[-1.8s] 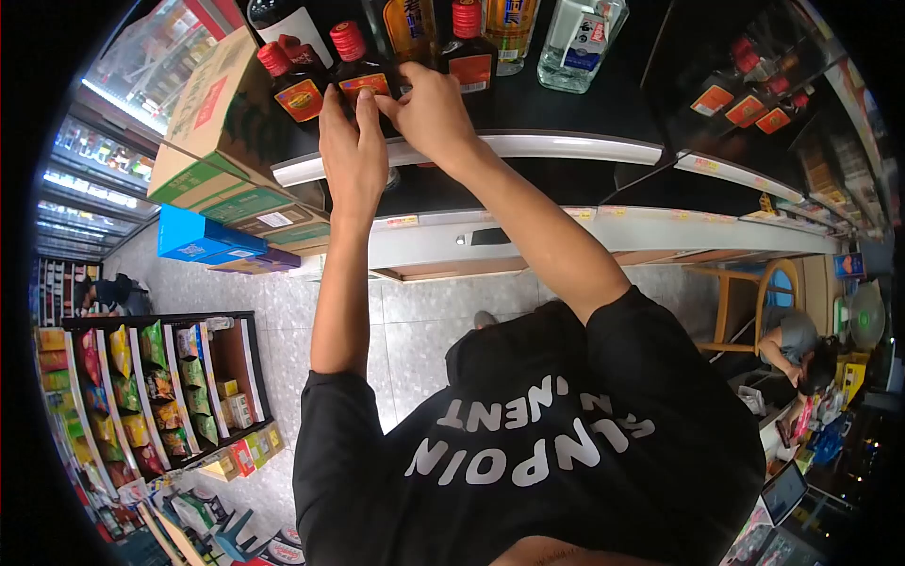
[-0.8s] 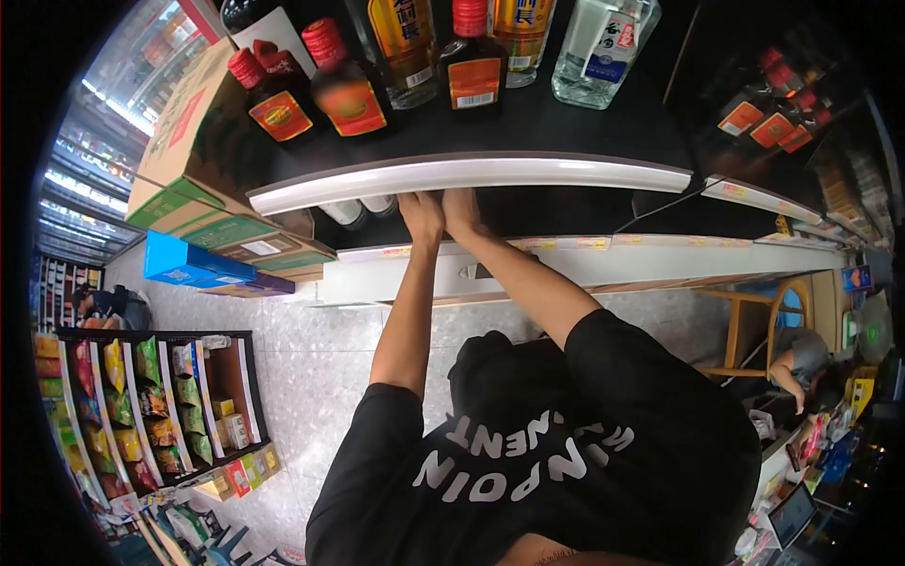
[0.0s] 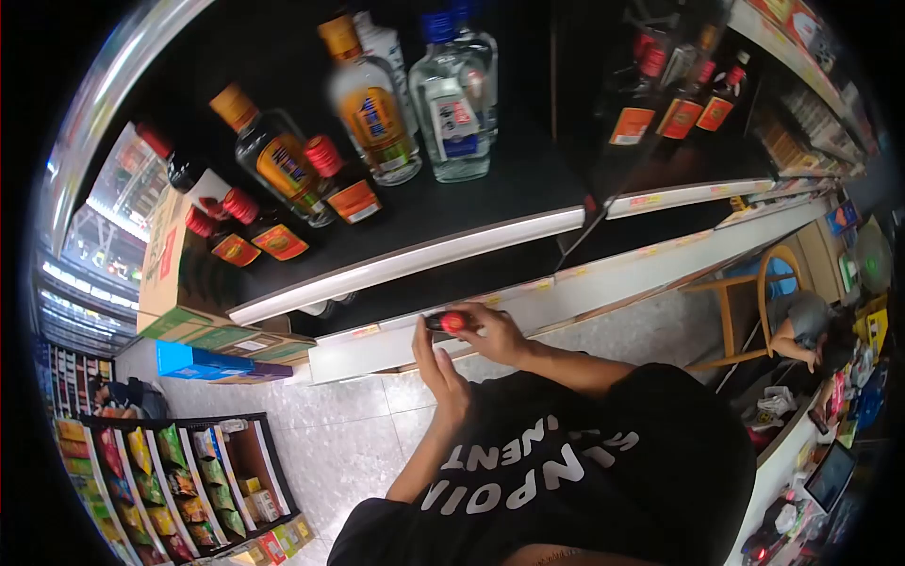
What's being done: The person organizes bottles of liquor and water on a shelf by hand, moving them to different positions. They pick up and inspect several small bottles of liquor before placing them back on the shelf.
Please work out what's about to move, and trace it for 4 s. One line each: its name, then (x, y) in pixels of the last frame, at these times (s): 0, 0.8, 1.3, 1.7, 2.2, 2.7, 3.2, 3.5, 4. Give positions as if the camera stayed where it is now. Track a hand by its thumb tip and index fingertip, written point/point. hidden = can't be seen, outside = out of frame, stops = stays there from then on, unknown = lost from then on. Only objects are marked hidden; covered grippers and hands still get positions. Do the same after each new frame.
small red-capped liquor bottle: (447, 323) (692, 138) (677, 134) stops
small red-capped liquor bottle: hidden hidden hidden hidden hidden (377, 263) (390, 281) (400, 293) (421, 318)
left hand: (438, 347)/(421, 318) (713, 177)/(686, 125) (700, 163)/(666, 122) (704, 170)/(674, 128) (485, 298)/(498, 301) (364, 272)/(359, 259) (367, 240)/(363, 235) (365, 255)/(360, 250) (431, 317)/(414, 304)
right hand: (455, 330)/(452, 302) (701, 148)/(697, 122) (688, 142)/(683, 120) (689, 143)/(692, 121) (575, 308)/(576, 304) (389, 280)/(389, 257) (374, 269)/(371, 237) (377, 276)/(373, 243) (433, 319)/(424, 297)

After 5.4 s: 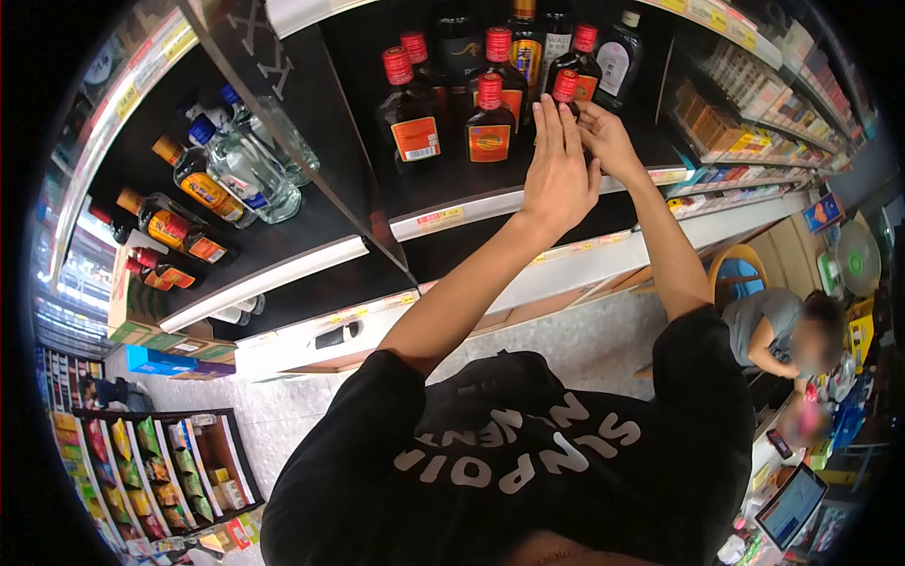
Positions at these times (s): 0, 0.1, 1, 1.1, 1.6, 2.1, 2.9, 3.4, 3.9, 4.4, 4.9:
red-capped dark liquor bottle: hidden hidden hidden hidden (289, 267) (288, 276) (386, 318) (636, 141) (646, 106) (628, 95) (639, 90)
left hand: (594, 162)/(563, 108) (591, 165)/(561, 109) (334, 329)/(349, 332) (283, 314)/(298, 315) (284, 267)/(263, 256) (295, 284)/(266, 279) (384, 368)/(343, 333) (626, 205)/(608, 126) (665, 171)/(648, 121) (636, 189)/(637, 162) (329, 319)/(362, 319)
right hand: (567, 123)/(562, 102) (568, 124)/(563, 103) (599, 209)/(581, 216) (450, 304)/(448, 309) (299, 281)/(310, 262) (302, 275)/(306, 265) (391, 337)/(388, 303) (625, 167)/(628, 143) (644, 117)/(644, 105) (630, 107)/(632, 94) (564, 214)/(561, 206)

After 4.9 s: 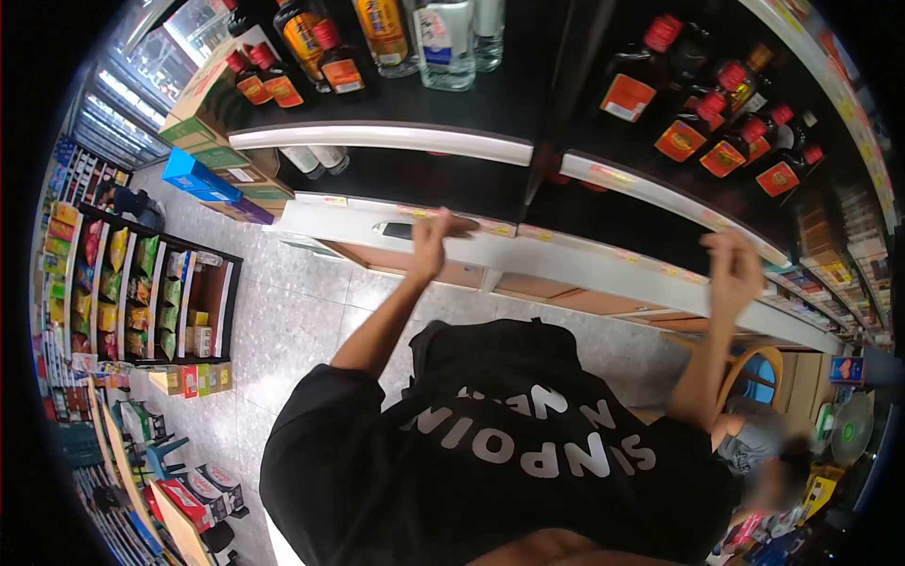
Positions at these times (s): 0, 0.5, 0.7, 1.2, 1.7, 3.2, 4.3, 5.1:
red-capped dark liquor bottle: hidden (394, 131) (400, 131) (402, 135) (391, 201) (779, 190) (768, 179) (768, 179)
left hand: (442, 209)/(470, 226) (398, 122)/(388, 115) (409, 118)/(398, 108) (403, 128)/(392, 119) (386, 206)/(379, 186) (793, 226)/(780, 174) (688, 278)/(706, 257) (435, 120)/(428, 116)
right hand: (720, 238)/(720, 230) (406, 178)/(417, 162) (398, 156)/(413, 139) (399, 158)/(410, 146) (388, 204)/(389, 170) (774, 192)/(783, 168) (785, 209)/(799, 193) (446, 169)/(455, 154)

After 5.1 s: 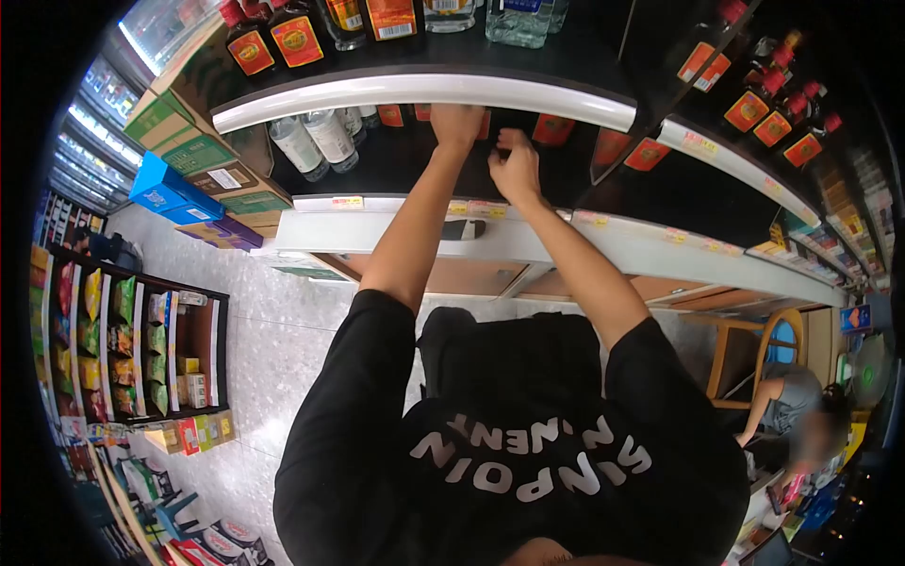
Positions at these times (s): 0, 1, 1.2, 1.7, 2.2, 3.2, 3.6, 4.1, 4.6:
large red-capped liquor bottle: (484, 126) (476, 166) (513, 209) (628, 0) (613, 6) (593, 11) (601, 15) stops
left hand: (481, 90)/(469, 87) (486, 161)/(467, 139) (528, 202)/(510, 169) outside outside outside (439, 187)/(453, 203) (454, 95)/(450, 88) (477, 128)/(458, 109)
right hand: (492, 150)/(501, 131) (475, 169)/(479, 149) (509, 213)/(514, 175) (602, 40)/(625, 35) (593, 21)/(626, 17) (594, 18)/(640, 20) (533, 181)/(550, 137) (465, 121)/(492, 104) (470, 131)/(483, 115)

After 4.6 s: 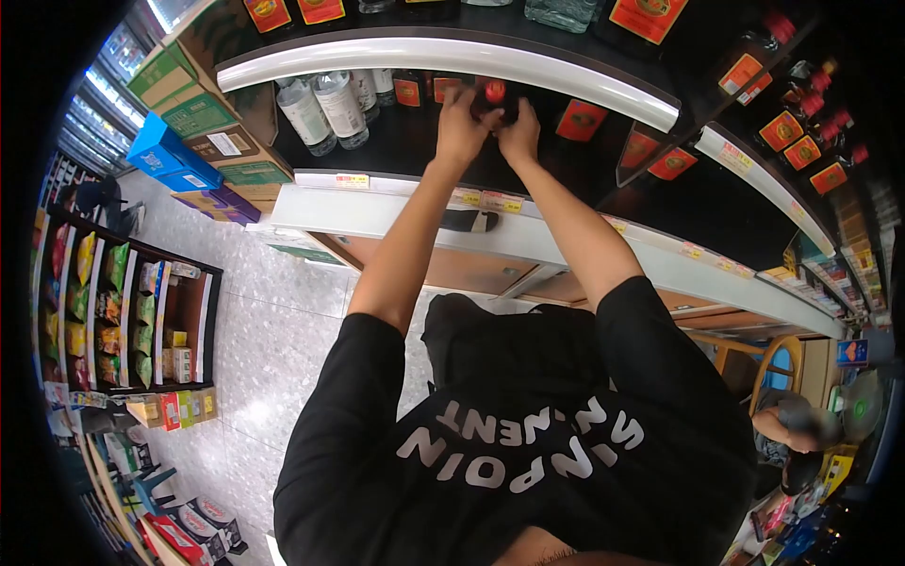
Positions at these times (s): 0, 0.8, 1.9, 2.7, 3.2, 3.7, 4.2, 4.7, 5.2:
large red-capped liquor bottle: (493, 106) (501, 124) outside outside outside stops
red-capped dark liquor bottle: (447, 89) hidden hidden hidden hidden (485, 85) (482, 82) (510, 74) (511, 71)
left hand: (500, 113)/(482, 91) (474, 101)/(448, 14) outside outside (473, 167)/(468, 186) (489, 116)/(478, 103) (507, 114)/(466, 98) (522, 110)/(500, 93) (525, 98)/(496, 87)
right hand: (491, 117)/(506, 102) (479, 141)/(506, 93) outside outside (507, 179)/(514, 178) (517, 62)/(530, 61) (465, 45)/(484, 17) (513, 32)/(524, 28) (515, 29)/(526, 25)

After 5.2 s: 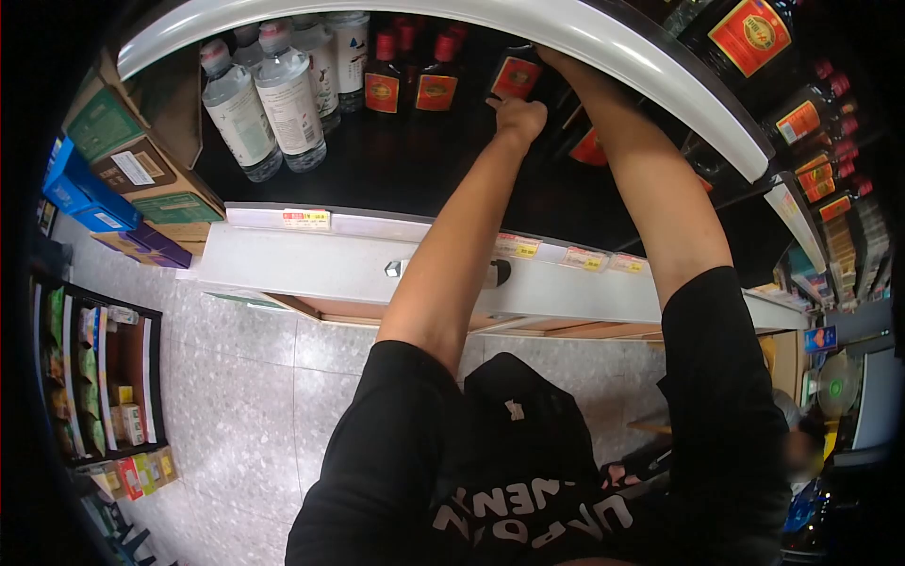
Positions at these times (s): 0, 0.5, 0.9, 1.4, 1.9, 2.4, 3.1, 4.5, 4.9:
red-capped dark liquor bottle: (516, 74) (526, 70) (530, 73) (535, 76) hidden hidden hidden hidden hidden
clear water bottle with white label: (290, 102) (290, 102) (290, 102) (290, 102) (290, 102) (290, 102) (287, 103) (745, 294) (780, 274)

